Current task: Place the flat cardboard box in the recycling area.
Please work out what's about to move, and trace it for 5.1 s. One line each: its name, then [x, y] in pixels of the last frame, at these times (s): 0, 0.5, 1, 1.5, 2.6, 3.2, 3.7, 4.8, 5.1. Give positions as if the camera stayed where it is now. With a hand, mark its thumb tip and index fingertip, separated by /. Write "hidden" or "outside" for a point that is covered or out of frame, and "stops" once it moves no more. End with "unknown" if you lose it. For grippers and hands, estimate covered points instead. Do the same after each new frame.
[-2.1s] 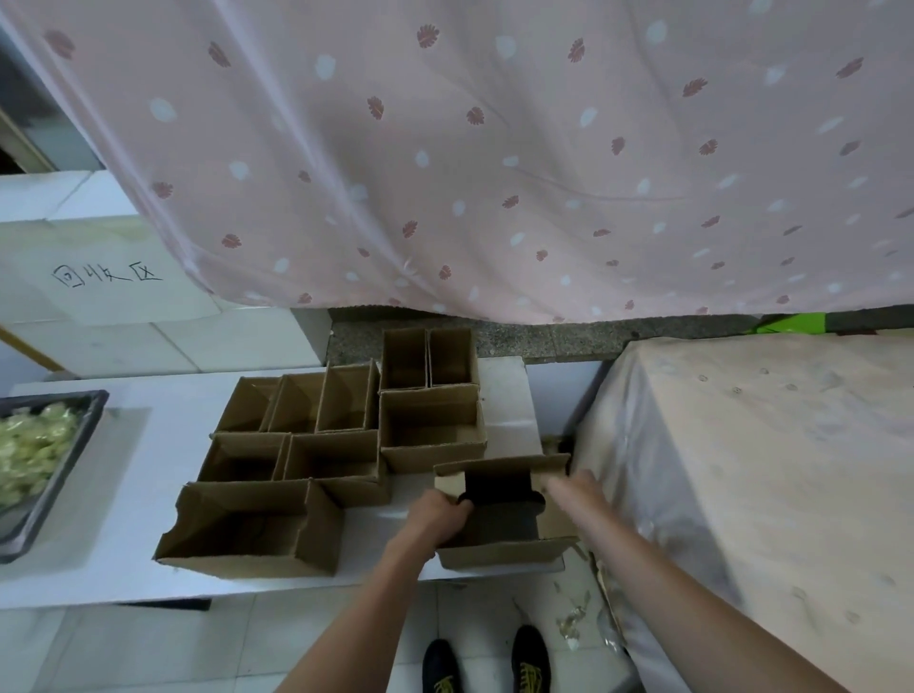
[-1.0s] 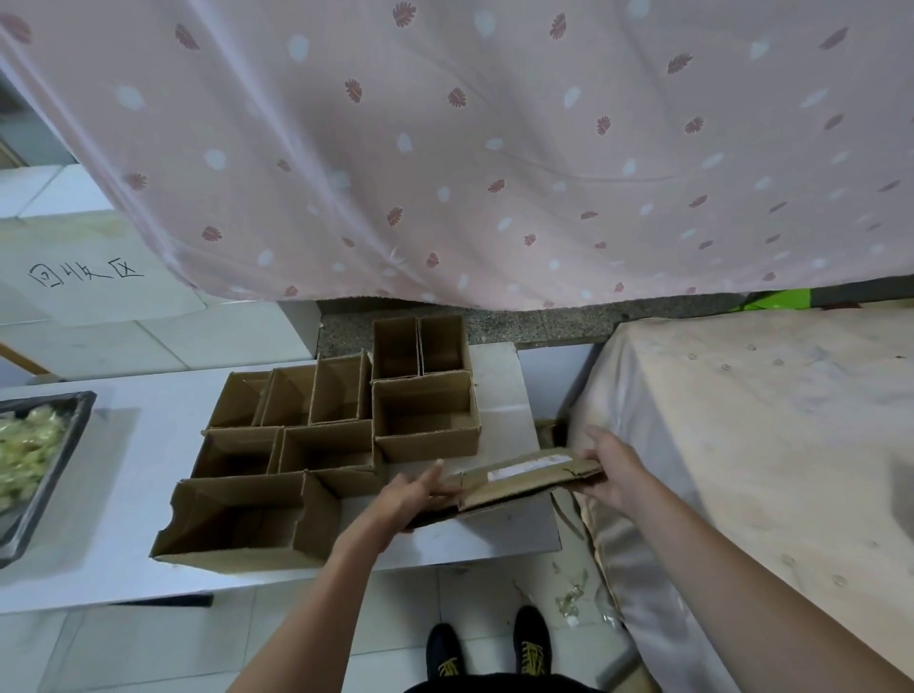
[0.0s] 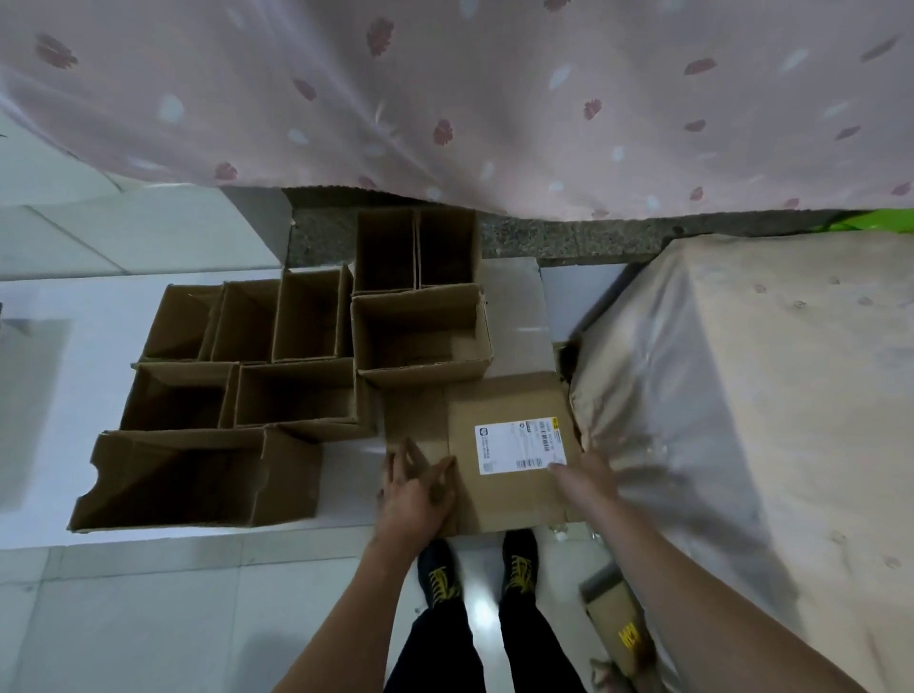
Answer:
cardboard box with white shipping label: [483, 451] [479, 450] [478, 450] [480, 451] [481, 468] [507, 520] [461, 548] outside outside
left hand: [452, 488]/[451, 456] [461, 459]/[446, 418] [466, 453]/[453, 416] [468, 460]/[450, 417] [492, 502]/[490, 508] [481, 565]/[478, 569] [409, 592]/[381, 585] outside outside
right hand: [550, 467]/[568, 463] [487, 456]/[497, 412] [482, 453]/[496, 412] [528, 439]/[566, 407] [558, 444]/[570, 441] [542, 440]/[558, 440] [487, 491]/[496, 481] outside/[18, 600] outside

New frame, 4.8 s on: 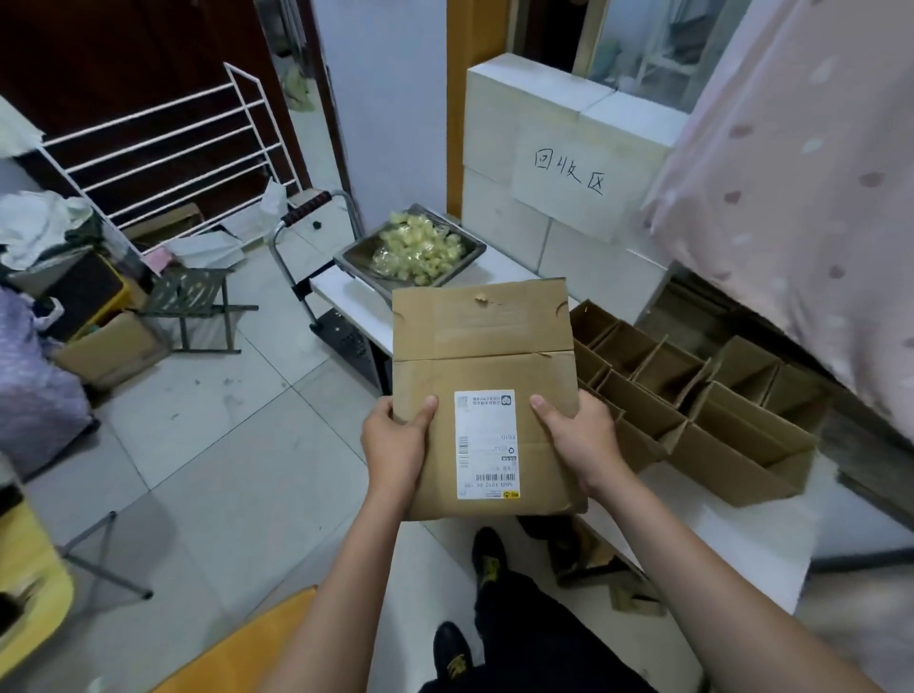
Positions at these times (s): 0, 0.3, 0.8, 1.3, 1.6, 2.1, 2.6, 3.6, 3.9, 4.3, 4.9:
cardboard box with white shipping label: [487, 403] [450, 355] [424, 252] [447, 227] [465, 232] [490, 271] [510, 292] [501, 298] [500, 300] stops
left hand: [431, 398]/[415, 414] [400, 351]/[389, 361] [385, 242]/[374, 248] [417, 212]/[407, 213] [443, 215]/[438, 213] [469, 252]/[463, 256] [484, 288]/[480, 276] [486, 304]/[489, 283] [488, 307]/[492, 289] [488, 308]/[492, 289] [497, 282]/[497, 273]
right hand: [535, 395]/[545, 392] [494, 347]/[502, 345] [462, 255]/[469, 258] [482, 234]/[487, 239] [495, 243]/[503, 248] [516, 276]/[524, 285] [536, 287]/[539, 302] [512, 312]/[540, 305] [503, 307]/[525, 301] [502, 310]/[523, 306] [514, 288]/[531, 290]

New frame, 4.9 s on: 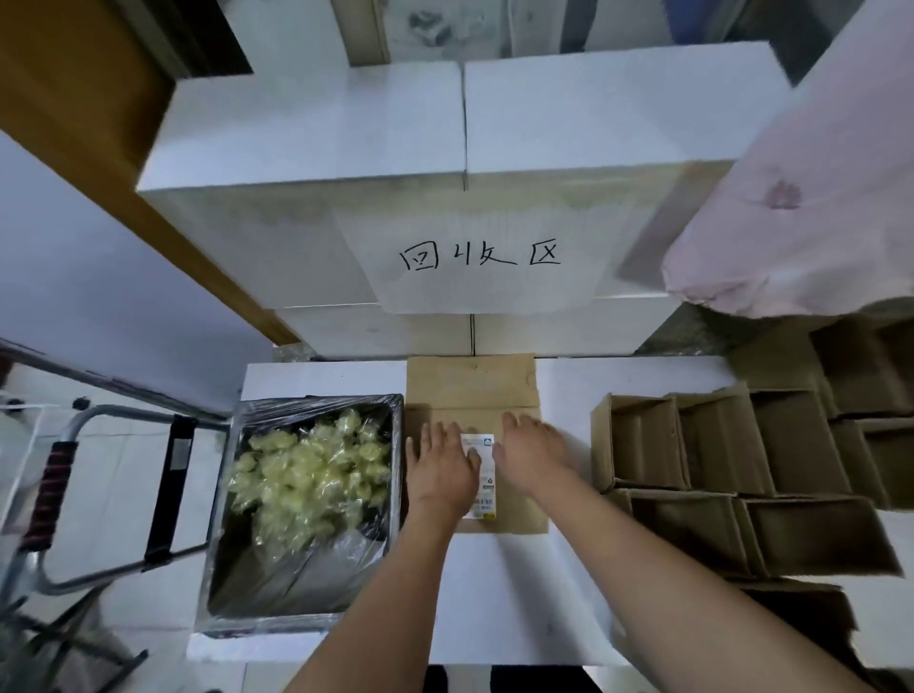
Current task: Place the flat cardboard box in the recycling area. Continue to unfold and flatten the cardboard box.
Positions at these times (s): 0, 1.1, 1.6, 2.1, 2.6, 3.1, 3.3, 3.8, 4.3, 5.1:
cardboard box with notched sides: [785, 622] [785, 622] [785, 622] [734, 647] [711, 618] [696, 596] [693, 594] [741, 619] outside outside
left hand: [467, 446]/[446, 418] [585, 609]/[554, 567] [716, 662]/[670, 614] outside/[672, 673] [681, 671]/[635, 652] [654, 605]/[648, 623] [636, 618]/[640, 624] [690, 659]/[694, 659] outside outside
right hand: [499, 439]/[511, 412] [640, 617]/[667, 576] [797, 673]/[818, 634] outside/[890, 683] [849, 675]/[847, 667] [804, 635]/[812, 634] [814, 639]/[819, 634] [885, 667]/[890, 662] outside outside

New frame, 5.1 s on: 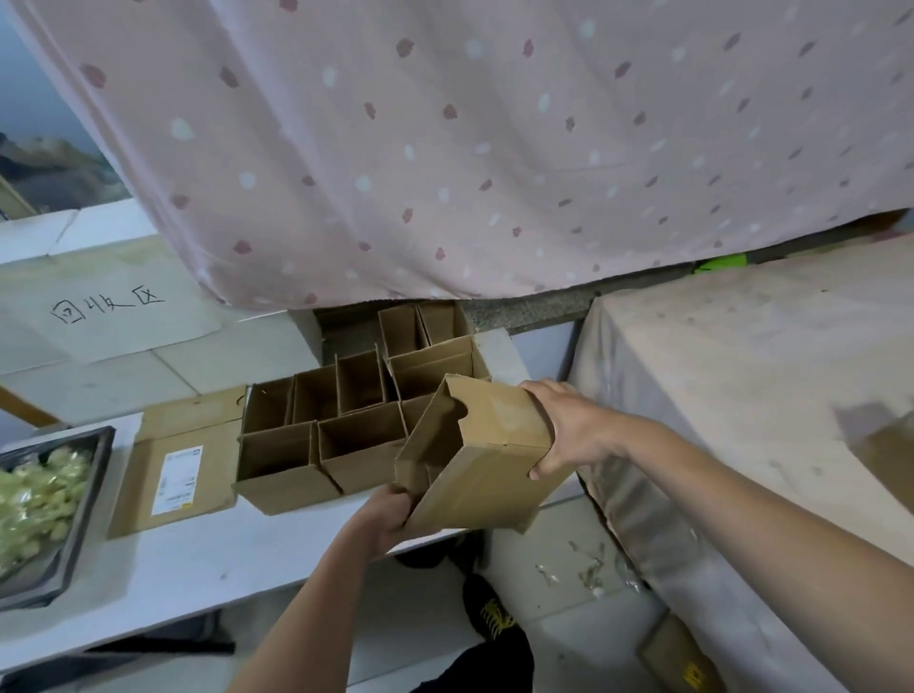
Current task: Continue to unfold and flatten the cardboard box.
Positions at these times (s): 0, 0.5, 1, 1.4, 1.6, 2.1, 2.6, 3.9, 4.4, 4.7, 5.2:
cardboard box with notched sides: [478, 457] [484, 408] [486, 404] [487, 404] [490, 406] [495, 413] [499, 416] [497, 416] [514, 406] [568, 384] [546, 406]
strip of clear packing tape: hidden hidden hidden hidden hidden hidden hidden [549, 401] [554, 380] [565, 373] [537, 398]
left hand: [424, 499]/[434, 499] [452, 396]/[446, 380] [492, 410]/[484, 380] [505, 413]/[481, 385] [513, 419]/[482, 386] [532, 427]/[500, 386] [537, 422]/[502, 385] [533, 436]/[534, 379] [543, 429]/[538, 370] [551, 428]/[524, 364] [531, 445]/[493, 388]
right hand: [528, 475]/[521, 380] [518, 439]/[512, 371] [505, 445]/[496, 380] [516, 414]/[512, 394] [516, 413]/[515, 395] [520, 401]/[517, 399] [519, 400]/[520, 399] [551, 402]/[546, 397] [560, 380]/[554, 380] [570, 359]/[571, 357] [542, 394]/[535, 391]

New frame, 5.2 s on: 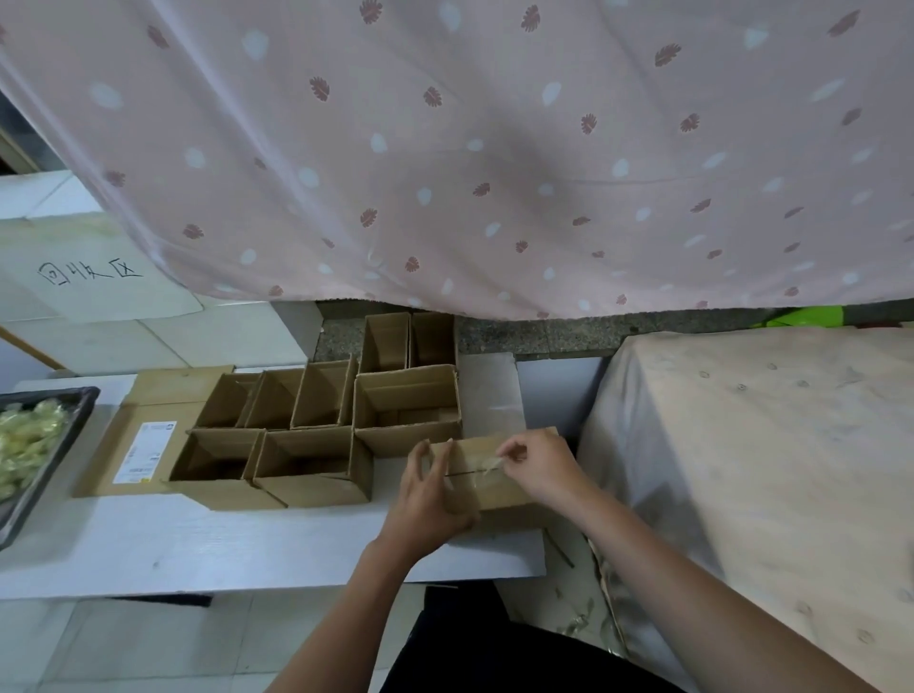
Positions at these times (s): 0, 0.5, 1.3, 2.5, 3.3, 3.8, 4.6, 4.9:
strip of clear packing tape: [493, 463] [490, 468] [500, 465] [550, 440] [520, 463] [540, 461] [558, 455] [553, 447]
left hand: [477, 516]/[450, 436] [504, 495]/[462, 435] [499, 487]/[466, 439] [499, 488]/[465, 440] [501, 490]/[469, 440] [500, 487]/[467, 438] [499, 488]/[467, 439] [492, 491]/[464, 439]
right hand: [500, 460]/[493, 454] [497, 460]/[496, 463] [499, 465]/[505, 459] [553, 444]/[537, 427] [509, 469]/[516, 450] [540, 471]/[532, 463] [556, 468]/[554, 456] [563, 449]/[539, 440]

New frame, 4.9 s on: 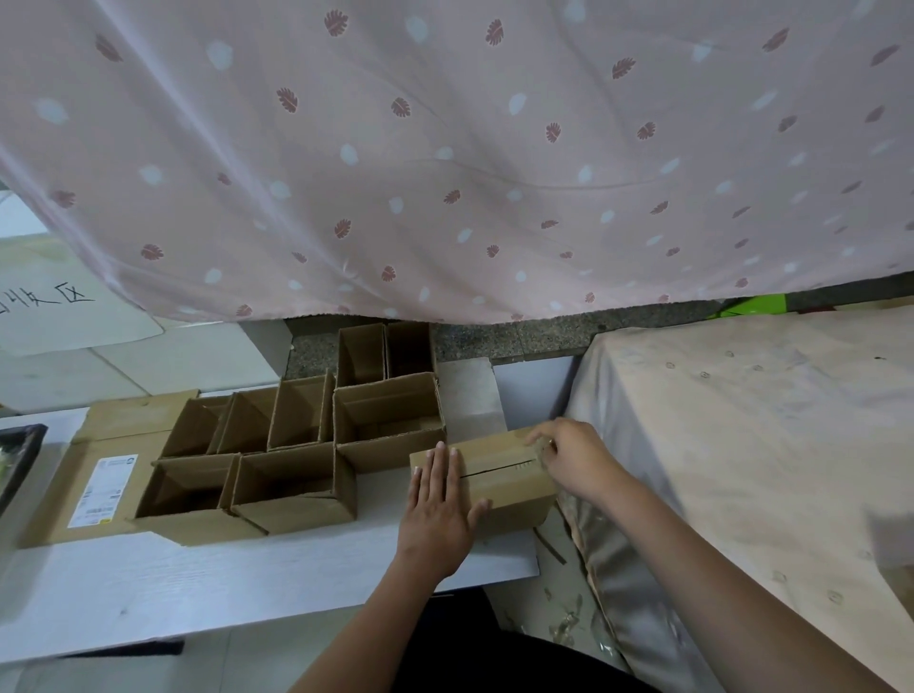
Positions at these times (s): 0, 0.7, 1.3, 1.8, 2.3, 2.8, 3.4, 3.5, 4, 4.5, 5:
cardboard box with notched sides: [484, 481] [457, 477] [446, 473] [503, 466] [481, 474] [485, 475] [484, 468] [484, 466] stops
strip of clear packing tape: [540, 447] [510, 442] [514, 439] [504, 422] [483, 443] [480, 448] [463, 463] [458, 463] [468, 449] [490, 426] [505, 439]
left hand: [483, 496]/[450, 447] [488, 509]/[456, 441] [477, 504]/[478, 421] [483, 502]/[449, 417] [471, 517]/[435, 432] [461, 517]/[429, 440] [479, 472]/[429, 422] [479, 472]/[431, 424] [483, 477]/[430, 425] [483, 474]/[429, 422] [488, 469]/[450, 423]
right hand: [550, 449]/[526, 441] [528, 438]/[519, 440] [512, 437]/[526, 436] [516, 410]/[509, 412] [485, 440]/[485, 438] [490, 442]/[464, 440] [472, 458]/[432, 445] [461, 460]/[434, 459] [466, 449]/[453, 446] [486, 430]/[473, 416] [494, 443]/[487, 440]

